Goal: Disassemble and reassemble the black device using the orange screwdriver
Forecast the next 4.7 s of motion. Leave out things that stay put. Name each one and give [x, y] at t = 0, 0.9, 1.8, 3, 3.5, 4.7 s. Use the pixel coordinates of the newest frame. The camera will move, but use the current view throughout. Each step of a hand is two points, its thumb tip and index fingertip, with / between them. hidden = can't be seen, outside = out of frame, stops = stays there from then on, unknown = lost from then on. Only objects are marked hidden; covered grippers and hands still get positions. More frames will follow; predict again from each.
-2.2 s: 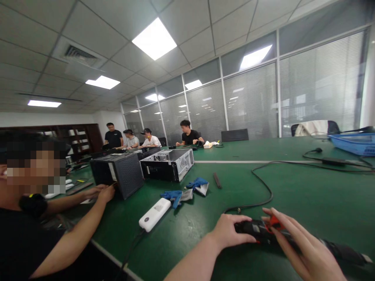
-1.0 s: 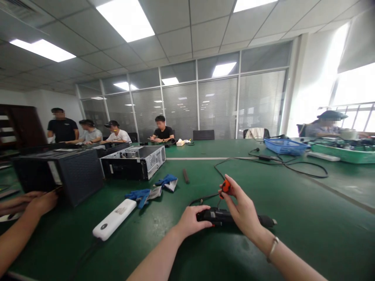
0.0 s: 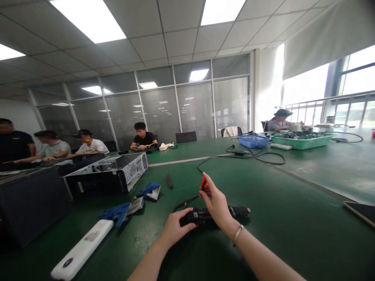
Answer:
orange and black screwdriver: [203, 188] [196, 192] [197, 191] [197, 191] [197, 191] [179, 201]
left hand: [194, 226]/[194, 209] [195, 227]/[193, 210] [195, 227]/[193, 210] [194, 224]/[194, 208] [195, 225]/[194, 209] [193, 226]/[191, 224]
right hand: [203, 191]/[204, 174] [196, 194]/[195, 177] [197, 196]/[197, 178] [198, 195]/[196, 178] [197, 195]/[198, 178] [183, 205]/[176, 188]

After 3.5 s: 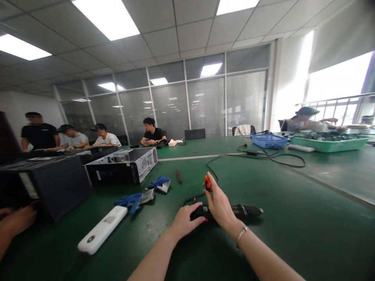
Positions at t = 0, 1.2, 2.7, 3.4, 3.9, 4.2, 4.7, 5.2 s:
orange and black screwdriver: [208, 187] [190, 194] [192, 195] [192, 197] [191, 197] [192, 196] stops
left hand: [205, 219]/[203, 204] [202, 220]/[200, 218] stops
right hand: [208, 191]/[209, 173] [194, 198]/[187, 182] [194, 201]/[189, 184] [194, 201]/[189, 185] [193, 202]/[189, 185] [193, 201]/[190, 184] stops

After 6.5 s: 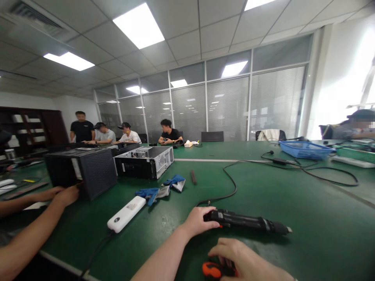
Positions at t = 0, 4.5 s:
black corded electric driver body: [244, 222] [354, 211]
black plastic casing cover: [239, 219] [266, 212]
left hand: [220, 226]/[218, 210] [212, 217]/[213, 206]
right hand: outside/[211, 261] [280, 222]/[278, 215]

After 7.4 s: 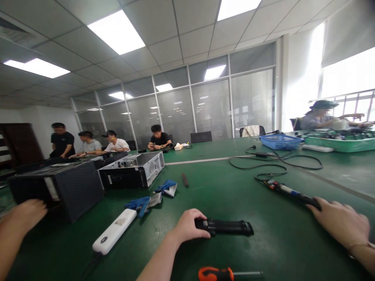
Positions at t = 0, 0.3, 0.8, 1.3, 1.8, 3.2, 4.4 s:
black corded electric driver body: [296, 195] [255, 193] [227, 208] [226, 211] [228, 214] [220, 215] [222, 216]
black plastic casing cover: [224, 227] [224, 225] [225, 227] [226, 229] [222, 224] [217, 211] [220, 213]
left hand: [211, 239]/[208, 222] [211, 239]/[208, 222] [212, 242]/[207, 222] [212, 245]/[206, 222] [211, 238]/[206, 216] [199, 212]/[203, 205] [203, 220]/[205, 206]
right hand: [305, 200]/[308, 199] [266, 200]/[266, 194] [230, 211]/[228, 203] [231, 213]/[228, 206] [233, 209]/[231, 206] [231, 215]/[225, 206] [231, 218]/[224, 209]

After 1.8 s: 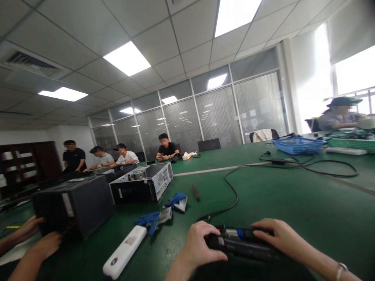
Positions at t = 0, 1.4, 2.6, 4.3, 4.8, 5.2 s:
orange and black screwdriver: outside outside outside outside [253, 263] [252, 229]
black corded electric driver body: [247, 234] [239, 236] [242, 237] [240, 236] [246, 237] [254, 241]
black plastic casing cover: [241, 247] [235, 230] [238, 233] [236, 232] [241, 233] [249, 237]
left hand: [230, 265]/[223, 236] [214, 231]/[218, 223] [219, 241]/[220, 224] [218, 242]/[219, 226] [220, 251]/[217, 229] [225, 255]/[222, 232]
right hand: [254, 229]/[251, 225] [252, 236]/[243, 224] [252, 239]/[243, 228] [254, 238]/[246, 229] [243, 265]/[233, 248] unknown

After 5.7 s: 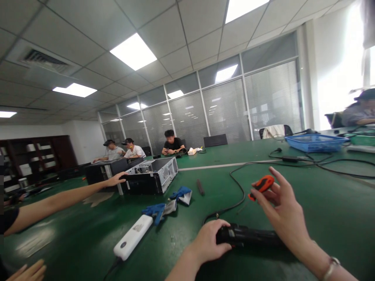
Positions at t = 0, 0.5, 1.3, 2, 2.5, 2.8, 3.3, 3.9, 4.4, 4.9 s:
orange and black screwdriver: [258, 190] [249, 213] [239, 225] [237, 216] [237, 210] [235, 215] [236, 215] [236, 215] [236, 216] [244, 201]
left hand: [232, 251]/[232, 227] [234, 246]/[233, 226] [237, 250]/[234, 228] [236, 248]/[232, 225] [235, 246]/[232, 224] [234, 246]/[232, 223] [235, 246]/[232, 223] [231, 239]/[232, 224] stops
right hand: [256, 191]/[270, 172] [246, 217]/[247, 196] [238, 233]/[230, 212] [238, 222]/[233, 202] [240, 221]/[234, 199] [238, 223]/[229, 203] [240, 222]/[232, 202] [240, 223]/[231, 202] [239, 224]/[232, 202] [244, 207]/[250, 187]

